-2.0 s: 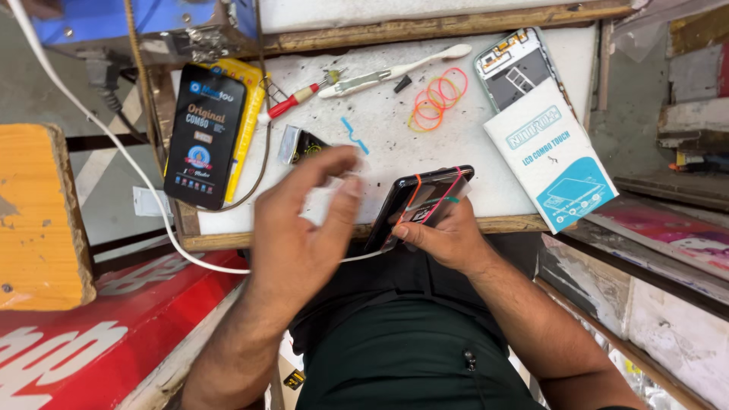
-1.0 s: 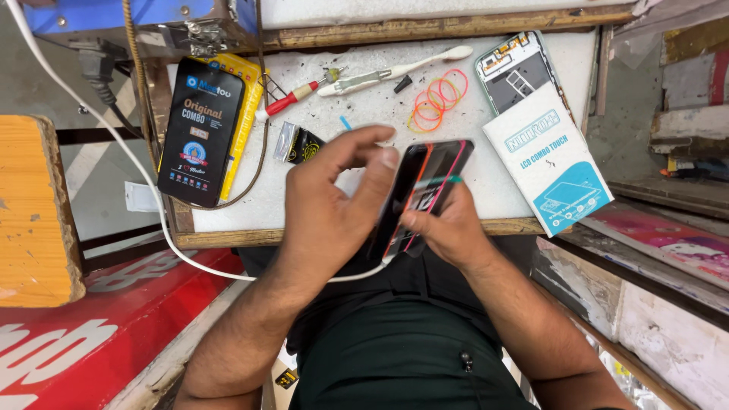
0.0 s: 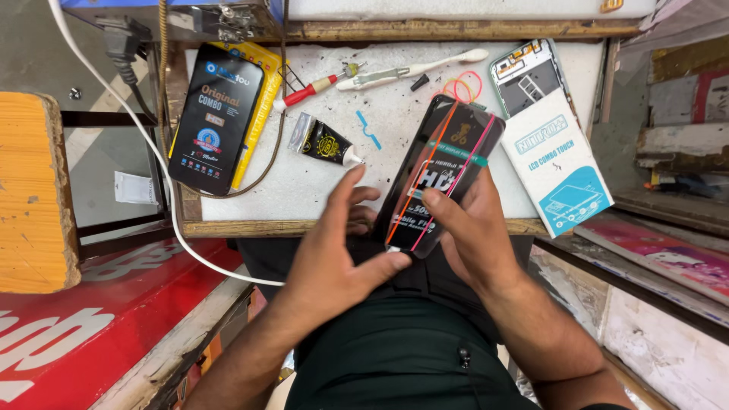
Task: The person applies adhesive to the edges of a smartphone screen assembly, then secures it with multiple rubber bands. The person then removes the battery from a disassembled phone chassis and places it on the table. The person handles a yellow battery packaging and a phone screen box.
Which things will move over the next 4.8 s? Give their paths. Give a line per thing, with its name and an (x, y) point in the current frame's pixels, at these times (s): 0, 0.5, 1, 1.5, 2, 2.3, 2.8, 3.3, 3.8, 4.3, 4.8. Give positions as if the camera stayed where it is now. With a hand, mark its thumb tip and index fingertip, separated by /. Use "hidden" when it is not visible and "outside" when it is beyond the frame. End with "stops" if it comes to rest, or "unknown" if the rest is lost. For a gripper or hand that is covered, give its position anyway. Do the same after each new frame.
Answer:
black smartphone wrapped in rubber bands: (439, 177) (426, 177) (431, 186) (434, 263) (432, 272) (459, 235) (468, 195) (456, 205) (449, 207) (428, 213) (430, 215)
white charging cable: (179, 236) (179, 236) (179, 236) (179, 236) (255, 261) (171, 249) (212, 216) (221, 207) stops
black and silver adhesive tube: (323, 141) (323, 141) (323, 141) (323, 141) (323, 141) (323, 141) (323, 141) (323, 141) (287, 147) (280, 227) (395, 224)
left hand: (405, 263)/(356, 170) (411, 249)/(363, 163) (413, 243)/(378, 156) (392, 296)/(426, 199) (296, 285)/(305, 229) (195, 247)/(187, 234) (300, 128)/(292, 112) (291, 134)/(279, 133) (269, 160)/(247, 143) (260, 212)/(239, 185) (326, 235)/(364, 198)
right hand: (431, 192)/(441, 146) (469, 204)/(429, 153) (469, 210)/(449, 156) (483, 292)/(433, 206) (438, 295)/(402, 259) (465, 250)/(437, 219) (470, 199)/(455, 178) (456, 213)/(445, 188) (442, 224)/(437, 199) (416, 229)/(432, 202) (413, 233)/(428, 205)

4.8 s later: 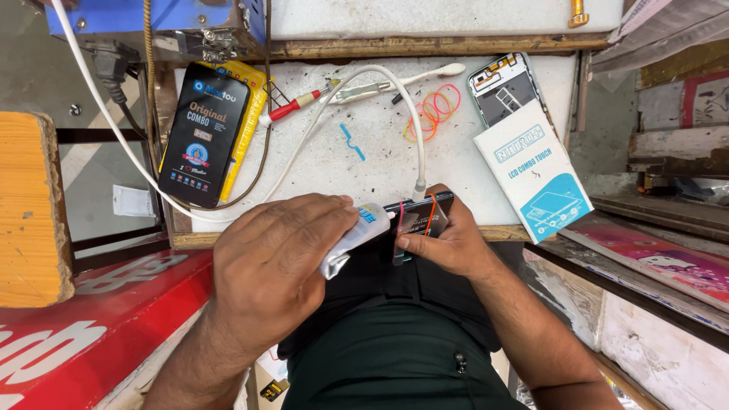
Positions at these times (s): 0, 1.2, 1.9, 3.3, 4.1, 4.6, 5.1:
black smartphone wrapped in rubber bands: (419, 223) (419, 223) (427, 216) (446, 206) (448, 206) (450, 203) (450, 200)
black and silver adhesive tube: (358, 235) (374, 228) (362, 222) (392, 209) (397, 200) (401, 204) (403, 210)
left hand: (311, 244)/(345, 208) (350, 222)/(361, 207) (328, 219)/(353, 194) (372, 210)/(385, 187) (383, 202)/(392, 179) (392, 207)/(401, 183) (401, 219)/(404, 190)
right hand: (402, 242)/(417, 214) (400, 243)/(410, 215) (409, 233)/(415, 195) (440, 206)/(433, 172) (444, 205)/(438, 169) (447, 200)/(440, 166) (449, 197)/(442, 160)

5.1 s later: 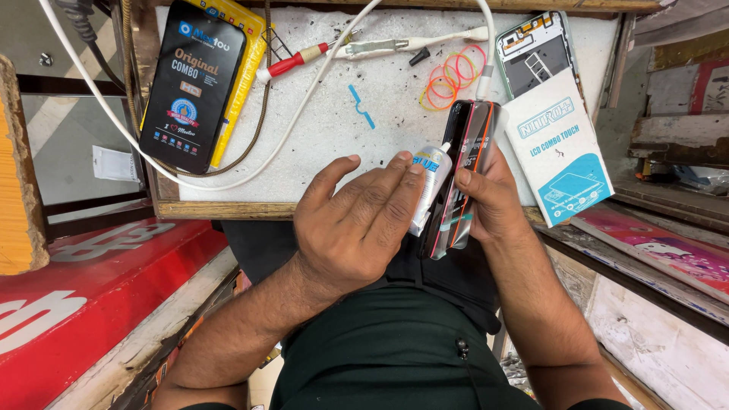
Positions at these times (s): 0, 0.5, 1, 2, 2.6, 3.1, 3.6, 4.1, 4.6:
black smartphone wrapped in rubber bands: (459, 178) (459, 174) (465, 169) (463, 168) (465, 168) (462, 158) (470, 153) stops
black and silver adhesive tube: (427, 186) (422, 198) (424, 212) (410, 253) (403, 275) (391, 290) (381, 299) (381, 290) (378, 287)
left hand: (412, 195)/(417, 163) (409, 202)/(412, 177) (411, 213)/(411, 191) (395, 254)/(399, 235) (393, 276)/(397, 258) (372, 287)/(381, 268) (370, 295)/(362, 274) (379, 285)/(366, 269) (371, 283)/(360, 265)
right hand: (459, 173)/(452, 134) (457, 169)/(455, 132) (464, 162)/(457, 141) (464, 164)/(455, 140) (466, 162)/(457, 140) (464, 151)/(458, 132) (483, 135)/(463, 128) stops

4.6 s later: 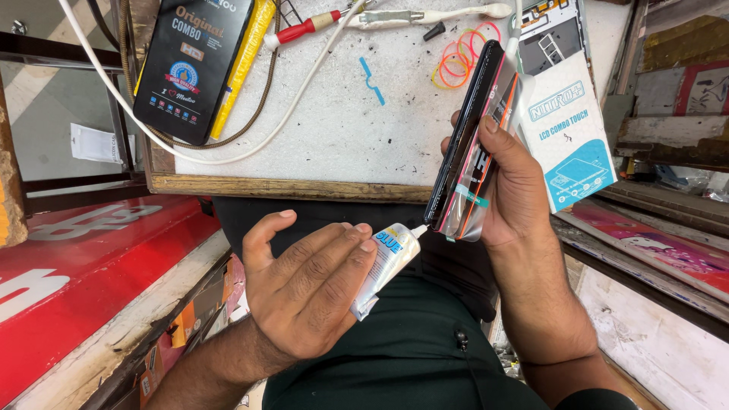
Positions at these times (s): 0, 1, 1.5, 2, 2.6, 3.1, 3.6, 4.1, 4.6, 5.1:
black smartphone wrapped in rubber bands: (474, 140) (473, 139) (473, 148) (471, 198) (446, 214) (444, 166) (433, 163) (488, 134) stops
white charging cable: (204, 162) (204, 162) (204, 162) (204, 162) (171, 155) (179, 216) (244, 205) (261, 165) stops
black and silver adhesive tube: (385, 266) (388, 267) (388, 259) (340, 147) (355, 113) stops
left hand: (375, 264)/(367, 243) (378, 266)/(371, 245) (376, 253)/(374, 232) (335, 158)/(338, 136) (304, 183)/(318, 160) (257, 337)/(254, 310) (316, 318)/(318, 263) (404, 230)/(392, 163) (401, 223)/(393, 165) (409, 236)/(389, 168)
right hand: (488, 123)/(465, 117) (487, 125)/(463, 119) (483, 135)/(459, 129) (475, 196)/(445, 149) (453, 232)/(414, 195) (439, 193)/(404, 174) (399, 176)/(389, 145) (485, 173)/(495, 100) (452, 180)/(473, 103) (467, 180)/(478, 116)

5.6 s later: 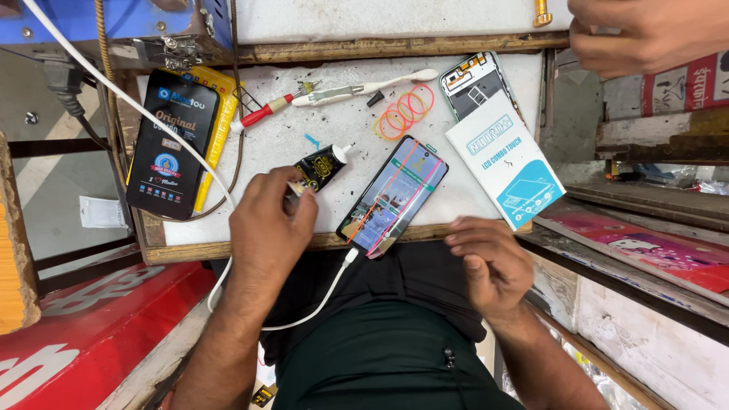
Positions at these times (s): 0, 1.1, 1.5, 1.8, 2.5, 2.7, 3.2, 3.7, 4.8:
black and silver adhesive tube: (317, 170) (459, 227) (456, 217) (446, 216) (434, 226) (434, 227) (433, 227) (435, 227) (423, 244)
small black nozzle cap: (376, 99) (376, 99) (393, 131) (408, 158) (439, 215) (440, 216) (440, 215) (439, 216) (409, 234)
left hand: (307, 194)/(296, 178) (376, 199)/(373, 168) (368, 116)/(377, 96) (367, 108)/(372, 97) (431, 206)/(433, 199) (433, 208)/(434, 200) (434, 210)/(434, 202) (433, 211)/(432, 201) (404, 231)/(410, 218)
right hand: (463, 256)/(456, 252) (448, 240)/(458, 205) (440, 224)/(457, 188) (430, 222)/(441, 186) (413, 233)/(429, 194) (413, 236)/(427, 196) (414, 236)/(426, 198) (414, 236)/(426, 196) (416, 263)/(405, 227)

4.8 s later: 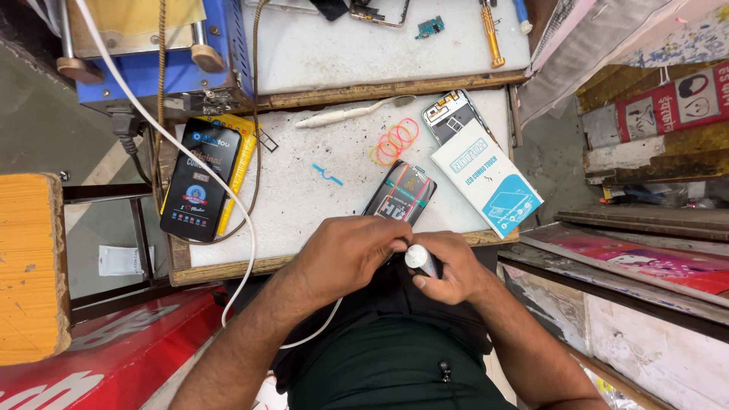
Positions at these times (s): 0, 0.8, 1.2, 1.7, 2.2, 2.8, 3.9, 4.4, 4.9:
black smartphone wrapped in rubber bands: (398, 203) (398, 203) (398, 203) (398, 203) (398, 203) (398, 203) (364, 248) (343, 272) (316, 253)
black and silver adhesive tube: (423, 261) (415, 271) (428, 226) outside stops
small black nozzle cap: (406, 241) (386, 252) hidden hidden hidden hidden hidden hidden hidden
left hand: (403, 245)/(407, 232) (389, 262)/(388, 246) (365, 244)/(363, 235) (328, 247)/(318, 226) (387, 239)/(361, 182) (362, 251)/(352, 209) (368, 260)/(368, 256) (348, 230)/(365, 259) (321, 239)/(329, 231)
right hand: (418, 281)/(406, 248) (415, 295)/(397, 257) (415, 242)/(412, 200) (481, 88)/(488, 66) (423, 250)/(440, 211) (397, 297)/(390, 274) (416, 226)/(400, 236) (396, 243)/(385, 258) (399, 175)/(400, 158)

